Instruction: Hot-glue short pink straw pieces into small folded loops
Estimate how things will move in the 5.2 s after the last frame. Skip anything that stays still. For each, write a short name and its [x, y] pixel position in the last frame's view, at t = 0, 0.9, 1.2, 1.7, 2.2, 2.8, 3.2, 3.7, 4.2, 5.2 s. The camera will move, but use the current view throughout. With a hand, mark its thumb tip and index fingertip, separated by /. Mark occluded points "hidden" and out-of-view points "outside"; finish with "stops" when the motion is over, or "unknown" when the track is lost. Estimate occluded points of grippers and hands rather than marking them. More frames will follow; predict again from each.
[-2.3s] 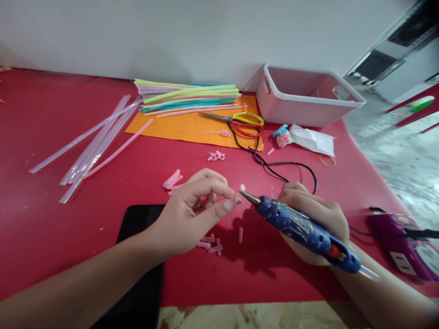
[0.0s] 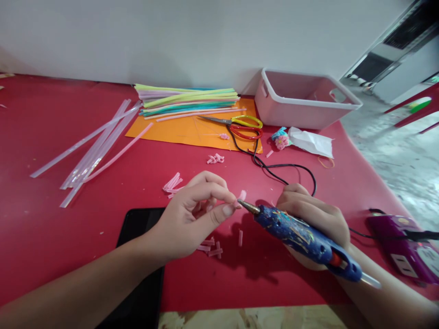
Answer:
right hand: [280, 231]/[276, 223] [279, 227]/[279, 223] [280, 229]/[278, 223] [280, 228]/[279, 222] [284, 230]/[277, 225] [282, 229]/[276, 223] [283, 228]/[280, 222] [282, 222]/[281, 217] [281, 227]/[276, 222] [281, 223]/[278, 218]

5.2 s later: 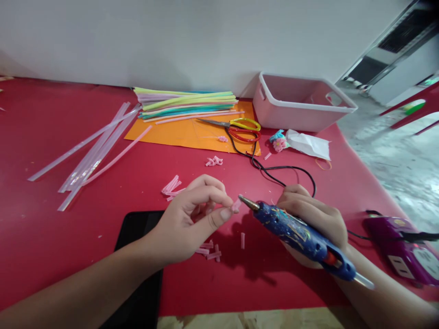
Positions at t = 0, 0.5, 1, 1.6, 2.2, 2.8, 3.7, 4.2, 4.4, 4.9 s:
blue hot glue gun: [303, 238] [302, 227] [293, 243] [294, 241] [297, 240] [305, 240] stops
right hand: [279, 226]/[276, 221] [279, 221]/[279, 216] [275, 231]/[268, 225] [275, 232]/[270, 223] [277, 228]/[272, 222] stops

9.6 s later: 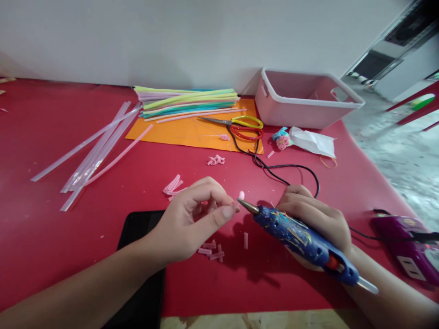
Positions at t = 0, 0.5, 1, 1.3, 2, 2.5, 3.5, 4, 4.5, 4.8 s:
blue hot glue gun: [305, 242] [300, 243] [300, 243] [302, 240] [256, 195] [262, 197] stops
short pink straw piece: [240, 199] [239, 199] [240, 199] [240, 200] [236, 194] [257, 228] [256, 252] [256, 257] [249, 217] [259, 231]
left hand: [232, 208]/[230, 217] [231, 207]/[226, 217] [233, 207]/[229, 216] [233, 208]/[233, 215] [229, 202]/[231, 211] [238, 224]/[253, 232] [250, 243]/[246, 260] [248, 255]/[241, 268] [240, 220]/[243, 228] [246, 238]/[257, 238]
right hand: [283, 231]/[277, 224] [279, 234]/[272, 224] [281, 235]/[273, 224] [280, 229]/[275, 222] [278, 208]/[264, 191] [273, 218]/[262, 215] [276, 247]/[264, 255] [274, 255]/[265, 263] [265, 235]/[267, 223] [262, 230]/[269, 233]

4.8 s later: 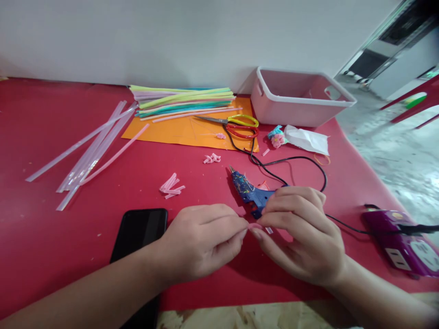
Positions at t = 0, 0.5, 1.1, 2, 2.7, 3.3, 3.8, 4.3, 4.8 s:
blue hot glue gun: [255, 194] [255, 194] [255, 194] [308, 232] [276, 230] [279, 232] [280, 232] [282, 232] [285, 232]
short pink straw piece: [252, 226] [254, 237] [247, 220] [217, 179] [226, 186] [228, 187] stops
left hand: [239, 233]/[250, 233] [242, 242]/[243, 244] [233, 226]/[238, 233] [215, 190]/[209, 199] [218, 196]/[216, 206] [218, 194]/[222, 208] stops
right hand: [255, 225]/[262, 228] [269, 232]/[267, 241] [274, 215]/[272, 203] [283, 213]/[283, 207] [271, 221]/[265, 211] [272, 221]/[266, 211] [271, 218]/[264, 211] [273, 220]/[264, 210] [276, 219]/[265, 210]

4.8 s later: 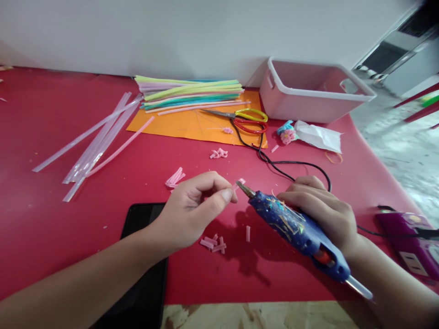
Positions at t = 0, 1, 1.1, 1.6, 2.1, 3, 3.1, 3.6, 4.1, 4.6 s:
blue hot glue gun: [300, 231] [301, 233] [301, 233] [310, 235] [303, 232] [296, 233] [298, 234] stops

